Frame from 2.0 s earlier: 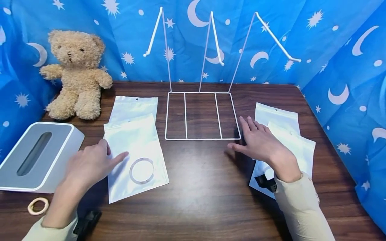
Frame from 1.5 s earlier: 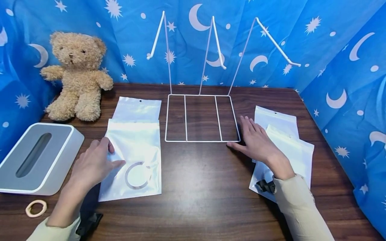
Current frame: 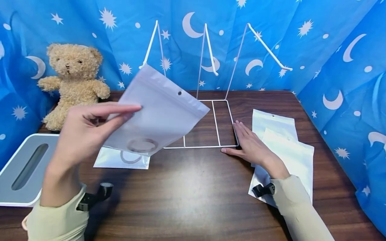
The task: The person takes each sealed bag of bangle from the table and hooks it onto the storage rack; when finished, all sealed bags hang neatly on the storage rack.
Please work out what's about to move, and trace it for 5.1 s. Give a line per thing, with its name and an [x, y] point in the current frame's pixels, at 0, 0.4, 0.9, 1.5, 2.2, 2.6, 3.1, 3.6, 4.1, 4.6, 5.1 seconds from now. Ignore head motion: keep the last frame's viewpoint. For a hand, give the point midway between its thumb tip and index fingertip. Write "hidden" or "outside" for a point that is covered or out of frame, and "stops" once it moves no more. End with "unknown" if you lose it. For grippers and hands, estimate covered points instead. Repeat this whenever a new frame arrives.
white sealed bag with brown bangle: [152, 114] [134, 98] [130, 97] [131, 96] [146, 87] [155, 68] [155, 62] [154, 60] [157, 58] stops
white sealed bag with brown bangle: [124, 157] [124, 157] [124, 157] [124, 157] [124, 157] [124, 157] [124, 157] [124, 157] [124, 157] [131, 135] [130, 136]
left hand: [134, 114] [106, 98] [104, 97] [110, 96] [126, 86] [136, 66] [138, 59] [137, 61] [122, 97] [124, 128] [124, 129]

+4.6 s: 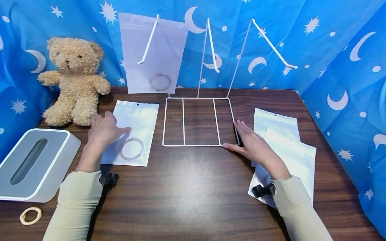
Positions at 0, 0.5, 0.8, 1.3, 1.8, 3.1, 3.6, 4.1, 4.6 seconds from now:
white sealed bag with brown bangle: [131, 133] [129, 133] [127, 134] [125, 134] [145, 134] [200, 119] [200, 111] [200, 106] [201, 90]
left hand: [124, 125] [124, 126] [124, 128] [122, 127] [134, 131] [175, 118] [183, 108] [182, 104] [186, 85]

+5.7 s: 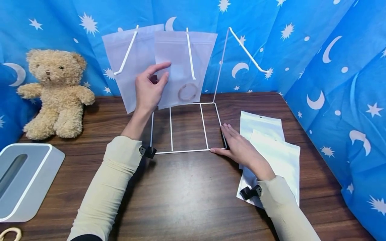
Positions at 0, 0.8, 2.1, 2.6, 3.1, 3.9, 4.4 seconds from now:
white sealed bag with brown bangle: [275, 165] [275, 165] [275, 165] [275, 165] [270, 173] [261, 153] [260, 152]
left hand: [172, 69] [162, 125] [159, 137] unknown

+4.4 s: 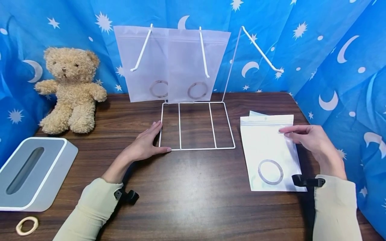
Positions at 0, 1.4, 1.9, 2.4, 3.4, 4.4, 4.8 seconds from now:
white sealed bag with brown bangle: [271, 152] [281, 133] [290, 105] [280, 107] [246, 84] [232, 67] [235, 58]
right hand: [286, 130] [303, 118] [311, 98] [303, 98] [273, 77] [274, 69] [293, 102]

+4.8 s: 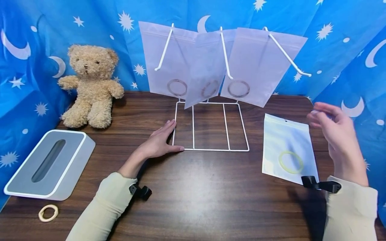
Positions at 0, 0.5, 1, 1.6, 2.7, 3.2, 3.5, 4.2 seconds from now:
white sealed bag with yellow bangle: [289, 149] [289, 148] [293, 144] [305, 155] [251, 121] [241, 119] [240, 117] [232, 102]
right hand: [315, 107] [306, 136] [308, 138] [314, 143] [270, 121] [261, 120] [260, 119] [249, 100]

